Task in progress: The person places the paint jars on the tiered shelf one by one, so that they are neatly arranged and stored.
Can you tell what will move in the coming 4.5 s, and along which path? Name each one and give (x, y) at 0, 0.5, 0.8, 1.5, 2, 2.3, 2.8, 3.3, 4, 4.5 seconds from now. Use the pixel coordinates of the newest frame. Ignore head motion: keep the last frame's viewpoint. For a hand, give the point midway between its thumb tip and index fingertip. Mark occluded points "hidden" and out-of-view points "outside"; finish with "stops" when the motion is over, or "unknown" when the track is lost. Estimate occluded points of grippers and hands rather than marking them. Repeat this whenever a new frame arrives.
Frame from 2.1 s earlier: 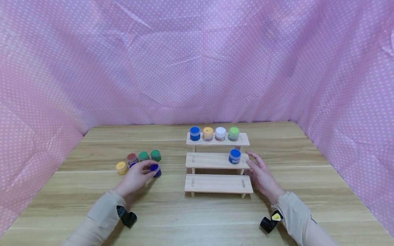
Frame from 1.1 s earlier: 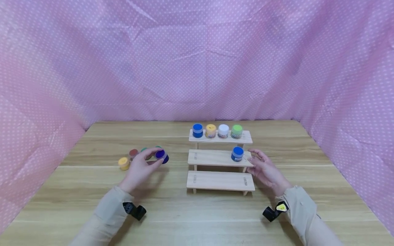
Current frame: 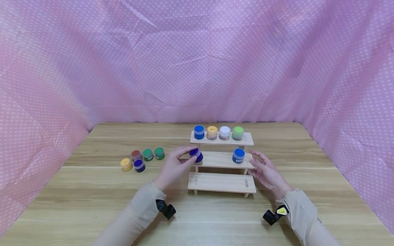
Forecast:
purple paint jar: (196, 155) (204, 155) (208, 154) (221, 155) (225, 156) stops
left hand: (195, 154) (204, 154) (209, 153) (222, 154) (227, 155) (228, 157) (228, 157) (229, 158) (221, 155) (211, 152)

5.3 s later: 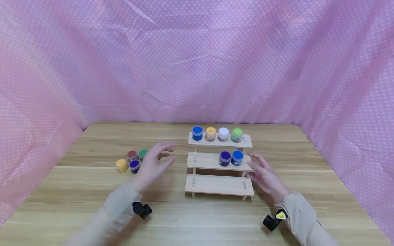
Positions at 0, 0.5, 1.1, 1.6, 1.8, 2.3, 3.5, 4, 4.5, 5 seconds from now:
purple paint jar: (135, 166) (135, 166) (135, 166) (135, 166) (135, 166) (136, 166) (140, 171) (140, 172) (141, 172) (144, 169)
left hand: (173, 152) (155, 158) (140, 162) (139, 165) (138, 166) (138, 165) (138, 172) (139, 173) (139, 172) (143, 168)

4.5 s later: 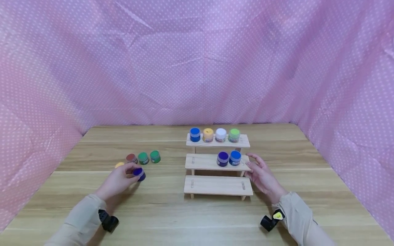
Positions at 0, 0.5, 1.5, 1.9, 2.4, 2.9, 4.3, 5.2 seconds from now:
purple paint jar: (140, 174) (143, 172) (153, 165) (158, 159) (165, 155) (174, 153) (199, 155) (206, 156)
left hand: (138, 175) (141, 171) (152, 166) (156, 159) (162, 153) (172, 152) (199, 153) (206, 155)

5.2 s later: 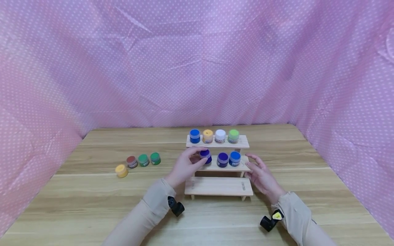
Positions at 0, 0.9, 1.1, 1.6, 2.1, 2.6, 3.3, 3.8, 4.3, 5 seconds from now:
left hand: (206, 156) (209, 159) (210, 159) (209, 160) (210, 159) (208, 158) (190, 157) (176, 160) (158, 162) (125, 161)

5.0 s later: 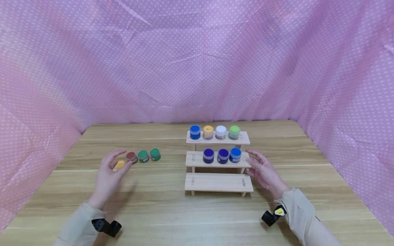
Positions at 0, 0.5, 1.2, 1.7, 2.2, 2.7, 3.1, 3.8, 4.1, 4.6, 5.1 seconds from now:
yellow paint jar: (119, 165) (119, 165) (119, 165) (119, 165) (121, 167) (122, 167) (121, 167) (119, 164) (121, 160) (134, 157) (142, 152)
left hand: (124, 157) (108, 157) (112, 158) (118, 164) (118, 166) (120, 166) (119, 166) (116, 162) (117, 158) (130, 156) (139, 151)

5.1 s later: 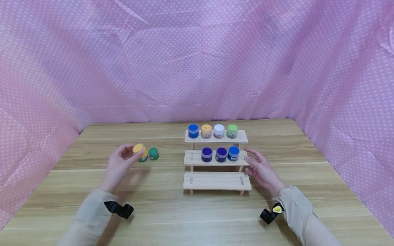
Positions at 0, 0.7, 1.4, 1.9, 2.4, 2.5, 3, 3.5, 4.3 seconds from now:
yellow paint jar: (140, 151) (160, 146) (183, 150) (191, 153) stops
left hand: (137, 150) (158, 145) (182, 149) (192, 153) (193, 155) (193, 155) (194, 154) (193, 154) (189, 151)

